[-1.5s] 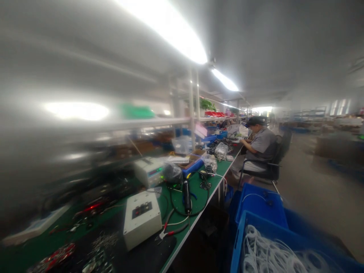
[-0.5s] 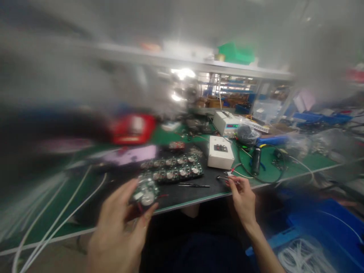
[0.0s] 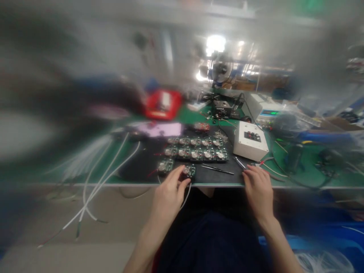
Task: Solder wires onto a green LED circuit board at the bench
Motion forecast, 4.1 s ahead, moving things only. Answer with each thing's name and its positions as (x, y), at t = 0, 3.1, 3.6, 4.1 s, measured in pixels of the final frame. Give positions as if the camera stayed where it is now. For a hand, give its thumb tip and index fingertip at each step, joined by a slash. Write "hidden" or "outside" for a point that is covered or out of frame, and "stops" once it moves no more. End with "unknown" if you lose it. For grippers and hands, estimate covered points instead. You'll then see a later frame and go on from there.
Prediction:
green LED circuit board: (189, 172) (195, 177) stops
black-handled soldering iron: (229, 100) (226, 92) (230, 129) (235, 175)
thin silver solder wire: hidden (149, 148) (141, 165) (146, 166)
white cable: (185, 199) (182, 185) stops
right hand: (244, 175)/(243, 172) (221, 93)/(223, 94) unknown

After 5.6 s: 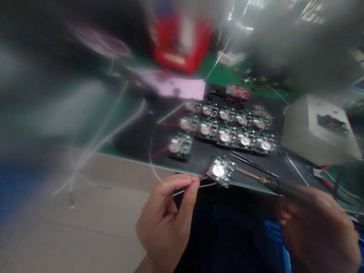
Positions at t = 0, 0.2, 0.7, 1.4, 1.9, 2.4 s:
black-handled soldering iron: (287, 190) (278, 190) (275, 192) (299, 179) (261, 165) (257, 164)
thin silver solder wire: (151, 148) (159, 150) (163, 149) (140, 144) (160, 136) (160, 136)
white cable: (206, 186) (206, 186) (206, 186) (206, 186) (209, 187) (163, 201)
left hand: (193, 185)/(189, 184) (195, 189)/(191, 186) (198, 187)/(195, 184) (170, 178)/(158, 171) (202, 185)/(205, 181) (210, 188)/(212, 176)
right hand: (304, 197)/(297, 193) (311, 192)/(292, 189) (302, 193)/(283, 189) (337, 206)/(320, 184) (233, 190)/(248, 172) (231, 187)/(244, 171)

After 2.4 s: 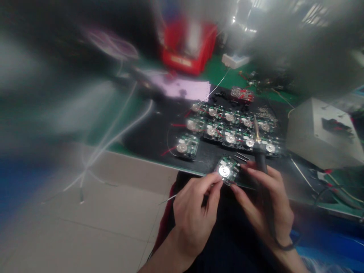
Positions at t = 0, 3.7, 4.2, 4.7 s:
black-handled soldering iron: (262, 165) (287, 200) hidden hidden
left hand: (215, 188)/(219, 176) (211, 180)/(220, 175) stops
right hand: (236, 187)/(250, 171) (318, 207)/(296, 199) unknown

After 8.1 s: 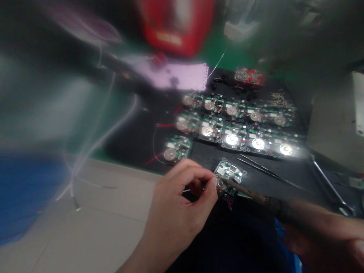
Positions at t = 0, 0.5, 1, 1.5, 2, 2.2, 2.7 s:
left hand: (210, 181)/(215, 187) (209, 181)/(213, 187) (211, 181)/(215, 186) (217, 207)/(225, 202) (214, 199)/(216, 195) (214, 197)/(214, 193) (216, 203)/(222, 199)

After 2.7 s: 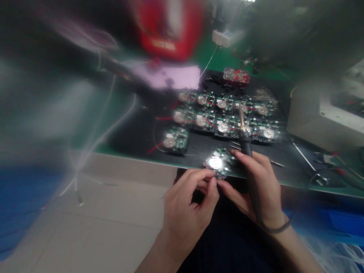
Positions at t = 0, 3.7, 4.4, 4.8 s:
left hand: (212, 182)/(216, 177) (214, 185)/(215, 176) (212, 185)/(218, 180) (216, 192)/(226, 186)

